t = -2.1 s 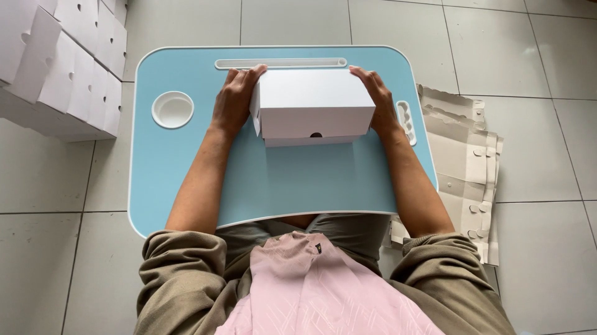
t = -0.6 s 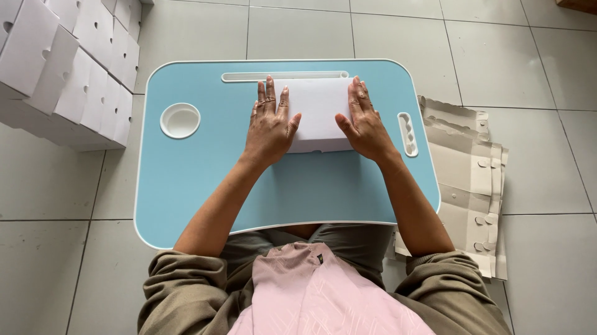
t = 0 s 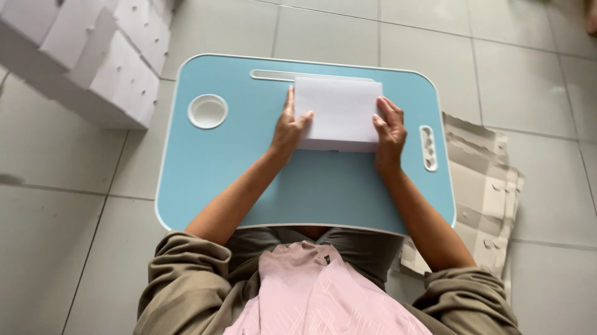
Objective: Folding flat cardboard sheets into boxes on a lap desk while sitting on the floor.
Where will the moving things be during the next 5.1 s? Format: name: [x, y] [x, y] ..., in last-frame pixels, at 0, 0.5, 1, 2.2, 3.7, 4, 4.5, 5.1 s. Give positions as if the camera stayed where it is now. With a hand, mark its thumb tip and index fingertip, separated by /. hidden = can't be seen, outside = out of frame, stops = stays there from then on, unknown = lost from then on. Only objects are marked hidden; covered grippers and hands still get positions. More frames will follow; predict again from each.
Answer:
white folded cardboard box: [338, 114] [240, 136] outside hidden hidden hidden hidden hidden
die-cut cardboard box sheet, brown and white: [476, 212] [476, 212] [476, 212] [476, 212] [471, 216] [477, 219] [430, 180] [336, 150]
left hand: [311, 115]/[289, 87] [209, 152]/[182, 134] outside [182, 144]/[153, 113] [416, 248]/[441, 221] [418, 243]/[442, 217] [385, 168]/[390, 144] [273, 122]/[272, 89]
right hand: [372, 119]/[378, 99] [284, 121]/[286, 105] [188, 188]/[175, 172] [202, 188]/[185, 169] [437, 183]/[435, 185] [505, 202]/[494, 206] [424, 142]/[417, 156] [340, 150]/[337, 132]

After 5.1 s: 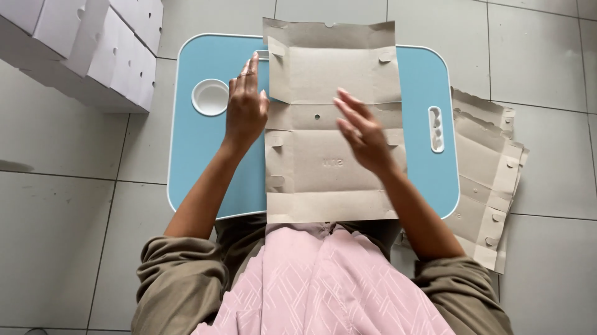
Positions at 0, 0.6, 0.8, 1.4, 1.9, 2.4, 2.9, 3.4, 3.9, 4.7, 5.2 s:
die-cut cardboard box sheet, brown and white: [332, 126] [318, 121] [310, 123] [319, 127] [321, 117] [319, 116] [320, 129] [322, 138] [324, 110] [312, 106] [316, 108]
left hand: [262, 97]/[257, 60] [279, 223]/[294, 191] [279, 211]/[280, 199] [280, 186]/[288, 169] [311, 220]/[314, 184] [309, 216]/[316, 176] [267, 216]/[279, 188] [262, 204]/[270, 197] [256, 117]/[263, 123] [290, 139]/[302, 118] [312, 152]/[311, 120]
right hand: [337, 124]/[332, 104] [354, 220]/[351, 185] [357, 217]/[352, 201] [361, 182]/[360, 176] [313, 220]/[320, 182] [308, 218]/[318, 176] [363, 213]/[362, 191] [381, 208]/[375, 200] [391, 117]/[399, 102] [349, 125]/[345, 109] [323, 133]/[330, 109]

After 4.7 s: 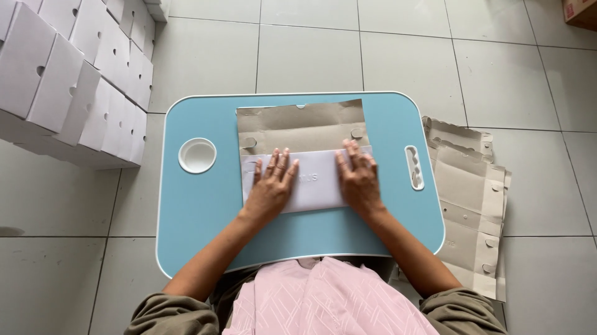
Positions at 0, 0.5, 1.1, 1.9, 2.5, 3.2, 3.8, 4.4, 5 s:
left hand: [287, 183]/[297, 163] [309, 195]/[306, 165] [309, 197]/[306, 166] [309, 193]/[304, 161] [305, 167]/[295, 139] [277, 157]/[263, 131] [341, 153]/[335, 128] [277, 150]/[267, 126] [324, 167]/[326, 140]
right hand: [342, 167]/[336, 153] [318, 175]/[323, 153] [308, 120]/[314, 103] [316, 159]/[319, 152] [309, 157]/[314, 136] [284, 145]/[287, 124] [342, 140]/[350, 120] [282, 157]/[283, 135] [342, 140]/[350, 119]

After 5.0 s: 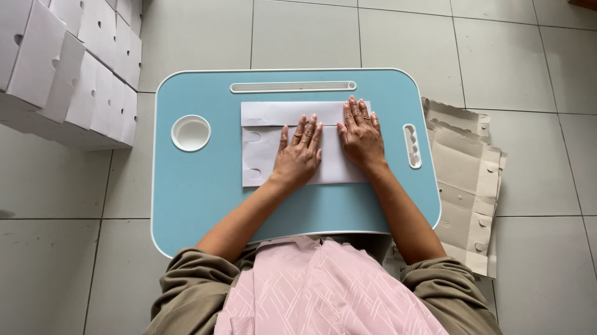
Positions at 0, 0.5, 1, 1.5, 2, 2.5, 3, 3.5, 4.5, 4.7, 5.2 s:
left hand: [319, 152]/[321, 125] [277, 151]/[269, 124] [276, 148]/[271, 123] [274, 148]/[268, 121] [275, 147]/[268, 121] [333, 146]/[328, 119] [267, 141]/[255, 116] [268, 142]/[256, 119] [272, 128]/[262, 104] stops
right hand: [338, 125]/[346, 103] [321, 129]/[326, 108] [304, 188]/[291, 172] [301, 170]/[296, 155] [332, 128]/[339, 105] [343, 127]/[351, 104] [327, 123]/[333, 103] [313, 124]/[318, 104] [338, 121]/[345, 100] [295, 120]/[297, 98] [292, 171]/[286, 154]

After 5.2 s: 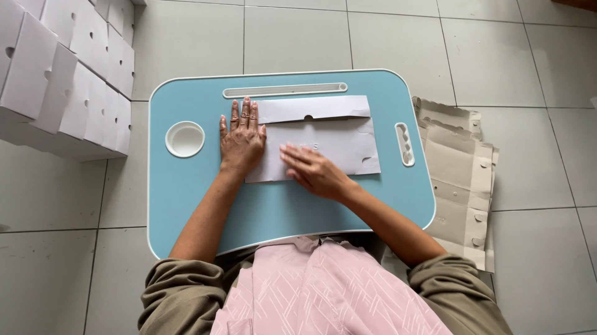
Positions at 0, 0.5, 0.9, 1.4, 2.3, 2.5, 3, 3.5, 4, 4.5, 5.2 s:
die-cut cardboard box sheet, brown and white: [310, 139] [306, 140] [307, 137] [306, 140] [307, 147] [310, 146] [314, 165] [315, 159] stops
left hand: [264, 128]/[254, 104] [262, 130]/[253, 105] [332, 143]/[327, 117] [257, 140]/[246, 115] [266, 144]/[258, 117] [275, 154]/[265, 123] [265, 220]/[272, 225] [290, 226]/[293, 218] [270, 219]/[266, 210] [265, 232]/[257, 196] [260, 223]/[255, 193]
right hand: [286, 174]/[280, 156] [331, 130]/[339, 105] [339, 128]/[348, 104] [338, 131]/[343, 114] [335, 135]/[343, 127] [348, 141]/[356, 137] [364, 223]/[361, 219] [316, 229]/[314, 212] [358, 212]/[362, 191] [366, 220]/[380, 187] [369, 215]/[381, 191]

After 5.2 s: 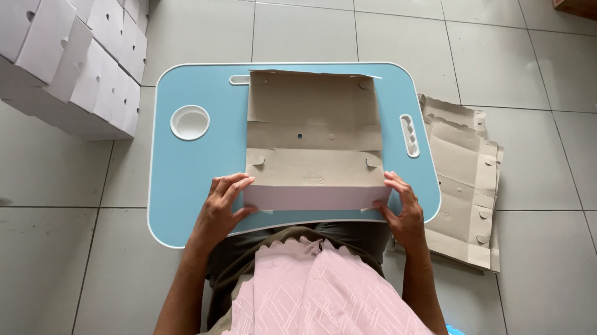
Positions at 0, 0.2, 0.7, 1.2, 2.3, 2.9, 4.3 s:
die-cut cardboard box sheet, brown and white: [314, 142] [315, 142] [318, 150] [317, 144] [307, 135] [303, 138] [302, 134]
left hand: [258, 210]/[254, 178] [251, 203]/[253, 183] [264, 203]/[268, 214] [301, 221]/[314, 200] [318, 234]/[335, 202] [249, 176]/[254, 151] [330, 175]/[335, 138]
right hand: [370, 205]/[383, 180] [381, 203]/[385, 188] [383, 199]/[383, 190] [340, 208]/[341, 195] [372, 135]/[366, 112] [337, 139]/[333, 121] [357, 114]/[358, 95]

